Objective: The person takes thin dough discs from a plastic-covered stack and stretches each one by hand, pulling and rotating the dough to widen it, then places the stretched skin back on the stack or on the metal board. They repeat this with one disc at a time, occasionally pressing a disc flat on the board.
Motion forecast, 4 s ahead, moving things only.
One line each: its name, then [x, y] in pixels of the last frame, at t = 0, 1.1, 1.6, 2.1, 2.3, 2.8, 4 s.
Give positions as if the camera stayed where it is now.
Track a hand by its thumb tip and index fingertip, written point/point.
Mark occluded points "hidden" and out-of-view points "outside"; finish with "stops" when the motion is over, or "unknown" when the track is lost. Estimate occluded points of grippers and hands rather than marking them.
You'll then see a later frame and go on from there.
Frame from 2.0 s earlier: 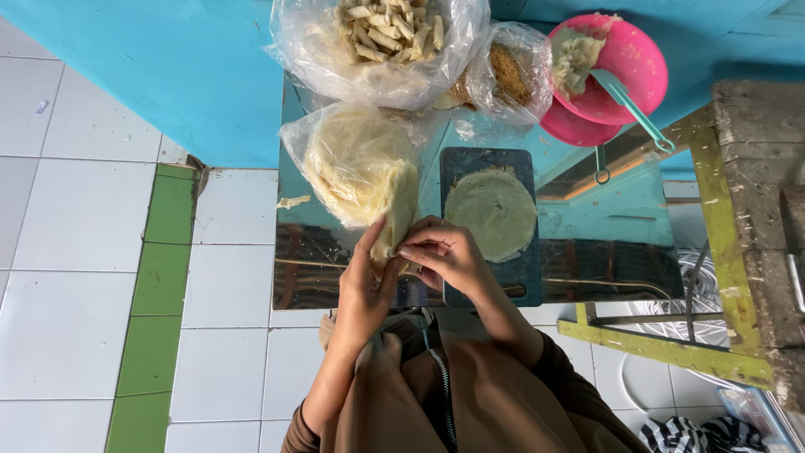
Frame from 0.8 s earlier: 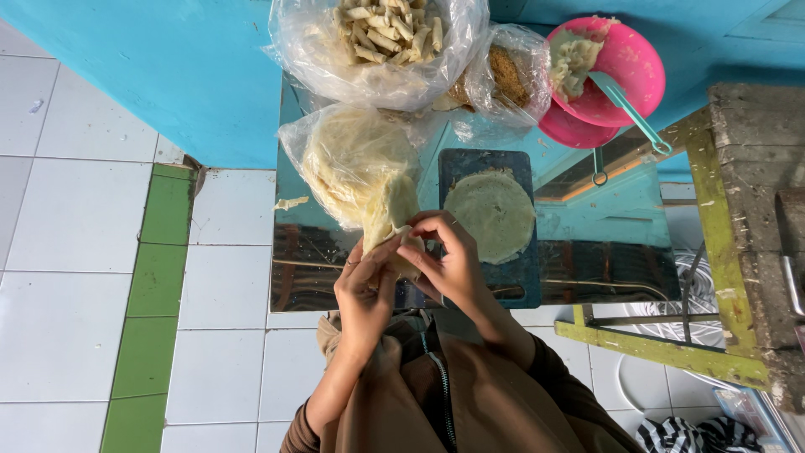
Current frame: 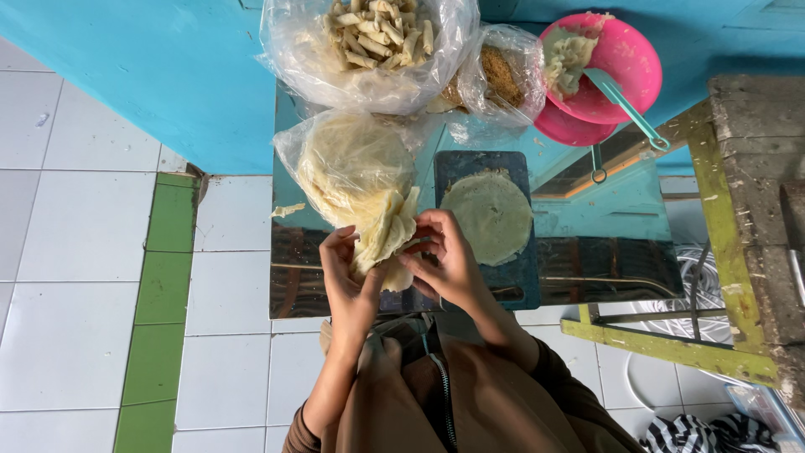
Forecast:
small stack of thin dough skins: [385, 237] [385, 252] [391, 251] [403, 254] [420, 265] [387, 258] [379, 256]
left hand: [382, 266]/[352, 231] [353, 252]/[367, 244] [362, 262]/[370, 249] [360, 273]/[373, 245] [357, 292]/[397, 239] [358, 259]/[372, 246] [374, 276]/[382, 265]
right hand: [405, 259]/[418, 225] [443, 233]/[445, 233] [429, 231]/[435, 227] [444, 241]/[445, 224] [430, 236]/[434, 222] [435, 237]/[436, 237] [407, 255]/[411, 248]

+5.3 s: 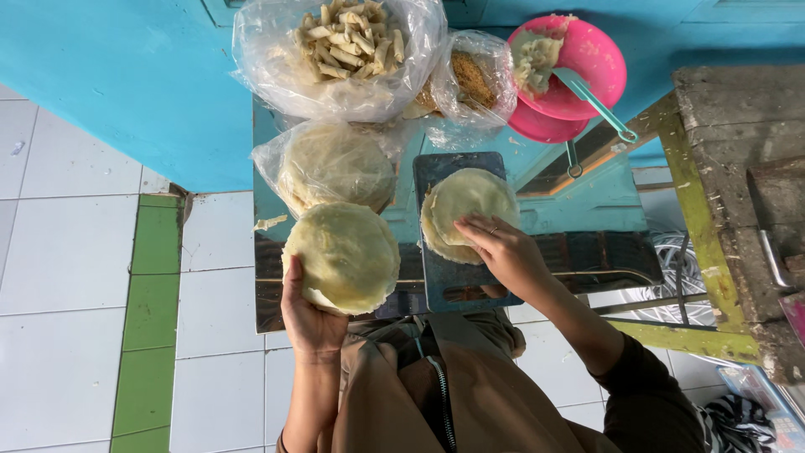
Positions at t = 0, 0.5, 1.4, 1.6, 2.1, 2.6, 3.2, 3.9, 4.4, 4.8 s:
small stack of thin dough skins: [341, 258] [346, 264] [405, 242] [406, 237] [406, 236] [412, 234] [409, 244] [393, 259] [375, 259] [360, 265]
thin round dough skin: hidden hidden hidden hidden [411, 254] [413, 254] [419, 258] [426, 247] [465, 242] [516, 142]
left hand: [290, 262]/[313, 241] [293, 268]/[316, 245] [346, 242]/[390, 222] [347, 242]/[397, 219] [412, 265]/[408, 239] [417, 279]/[413, 234] [416, 292]/[407, 236] [351, 262]/[379, 247] [318, 257]/[350, 238] [299, 269]/[330, 246]
right hand: [473, 243]/[458, 221] [460, 254]/[457, 226] [436, 284]/[445, 264] [410, 300]/[416, 275] [423, 260]/[422, 251] [429, 260]/[428, 254] [443, 260]/[445, 226] [460, 233]/[456, 233] [521, 220]/[507, 212] [533, 189]/[520, 174]

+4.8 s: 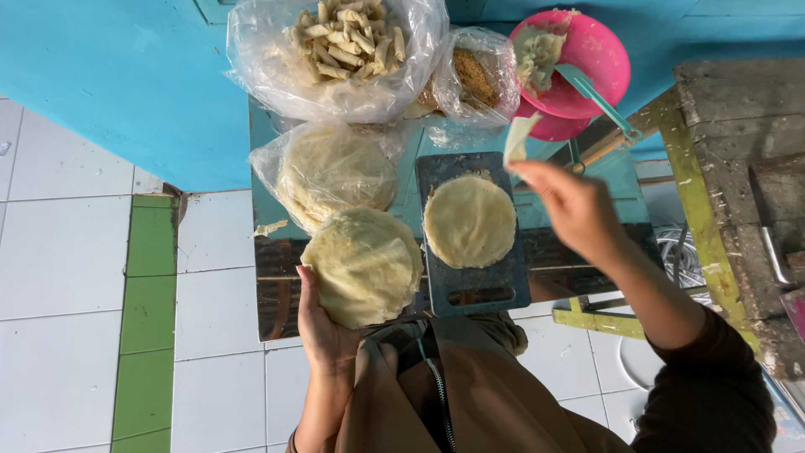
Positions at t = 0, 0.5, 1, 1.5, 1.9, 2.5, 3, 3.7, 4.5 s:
small stack of thin dough skins: [361, 267] [366, 268] [402, 243] [407, 254] [395, 264] [362, 260] [399, 248] [406, 232] [431, 294]
thin round dough skin: [518, 141] [471, 218] [474, 216] [474, 216] [474, 216] hidden hidden hidden hidden
thin round dough skin: hidden hidden hidden [433, 232] [525, 148] [469, 220] stops
left hand: [299, 272]/[330, 248] [305, 270]/[335, 246] [344, 253]/[375, 232] [400, 256]/[405, 237] [356, 264]/[374, 251] [320, 275]/[336, 252] [349, 260]/[375, 240] [357, 261]/[394, 240] [368, 304]/[423, 271]
right hand: [535, 188]/[522, 173] [470, 287]/[465, 244] [411, 308]/[410, 286] [455, 209]/[448, 210] [552, 132]/[540, 123] [473, 254]/[457, 244] [437, 268]/[435, 256] [416, 293]/[411, 287] [461, 289]/[431, 251]

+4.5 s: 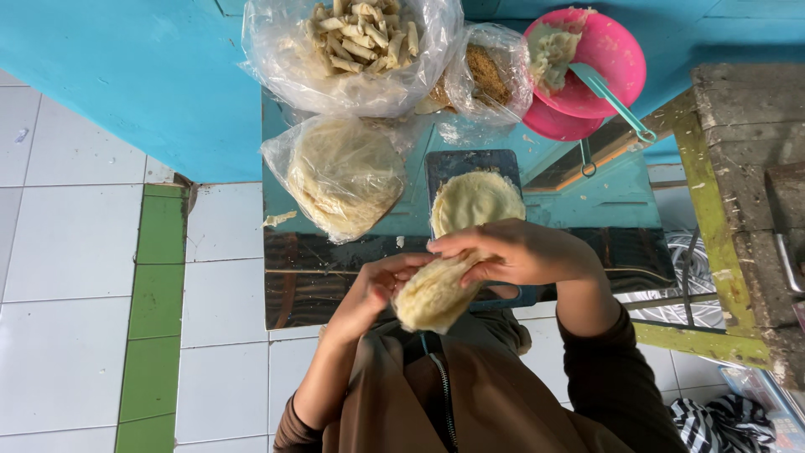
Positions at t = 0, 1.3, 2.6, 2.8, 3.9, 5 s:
small stack of thin dough skins: [436, 289] [397, 243] [398, 253] [398, 255] [388, 251] [388, 231]
left hand: [374, 297]/[429, 267] [401, 267]/[393, 254] [375, 266]/[391, 248] [374, 266]/[389, 247] [362, 281]/[372, 257] [358, 230]/[376, 211]
right hand: [467, 285]/[437, 247] [428, 261]/[432, 243] [433, 264]/[422, 252] [438, 264]/[423, 255] [424, 296]/[442, 240] [413, 271]/[437, 251]

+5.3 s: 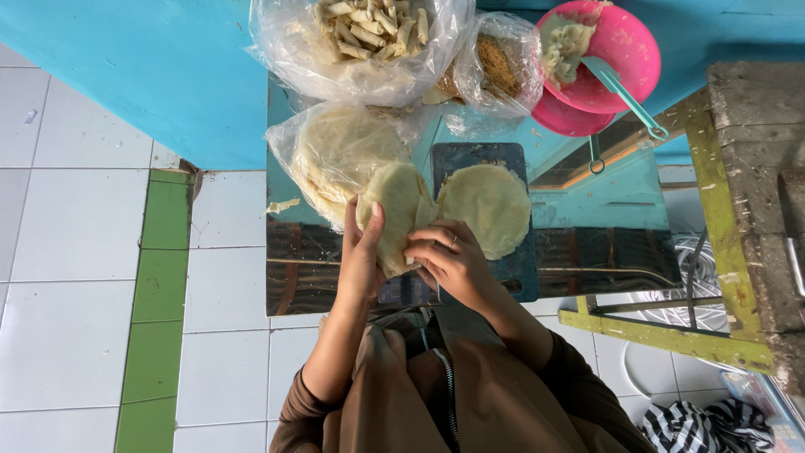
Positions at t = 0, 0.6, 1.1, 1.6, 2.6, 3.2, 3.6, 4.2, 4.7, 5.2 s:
small stack of thin dough skins: [395, 216] [387, 221] [388, 230] [364, 228] [356, 234] [358, 238] [361, 240] [364, 241] stops
torn piece of dough skin: hidden [409, 252] [427, 263] [451, 266] [534, 204] [494, 195] stops
left hand: [372, 213]/[380, 196] [375, 233]/[378, 213] [353, 232]/[360, 216] [329, 241]/[328, 216] [324, 245]/[323, 229] [327, 252]/[327, 225] [330, 251]/[329, 231] [333, 251]/[334, 232] stops
right hand: [414, 259]/[408, 252] [433, 252]/[417, 254] [453, 275]/[461, 268] [486, 266]/[481, 277] [555, 183]/[546, 179] [502, 172]/[495, 161] [505, 187]/[515, 155] [511, 182]/[523, 155] stops

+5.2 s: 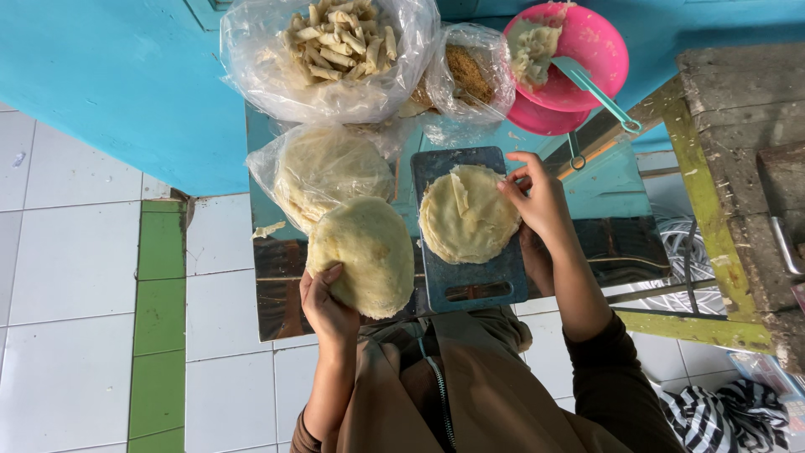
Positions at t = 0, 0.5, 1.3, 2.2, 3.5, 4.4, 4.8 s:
small stack of thin dough skins: [361, 257] [378, 254] [384, 256] [403, 236] [407, 254] [392, 286] [357, 282]
torn piece of dough skin: [481, 203] [480, 202] [484, 181] [541, 173] stops
thin round dough skin: hidden hidden hidden hidden [435, 233] [465, 228] [491, 150]
left hand: [331, 270]/[332, 251] [352, 270]/[352, 245] [360, 272]/[361, 247] [383, 255]/[388, 231] [389, 273]/[389, 242] [353, 284]/[363, 254] [317, 288]/[328, 255]
right hand: [500, 185]/[510, 157] [505, 184]/[514, 161] [492, 182]/[501, 164] [411, 281]/[414, 258] [473, 217]/[460, 210] [512, 204]/[496, 201] [503, 197]/[489, 185]

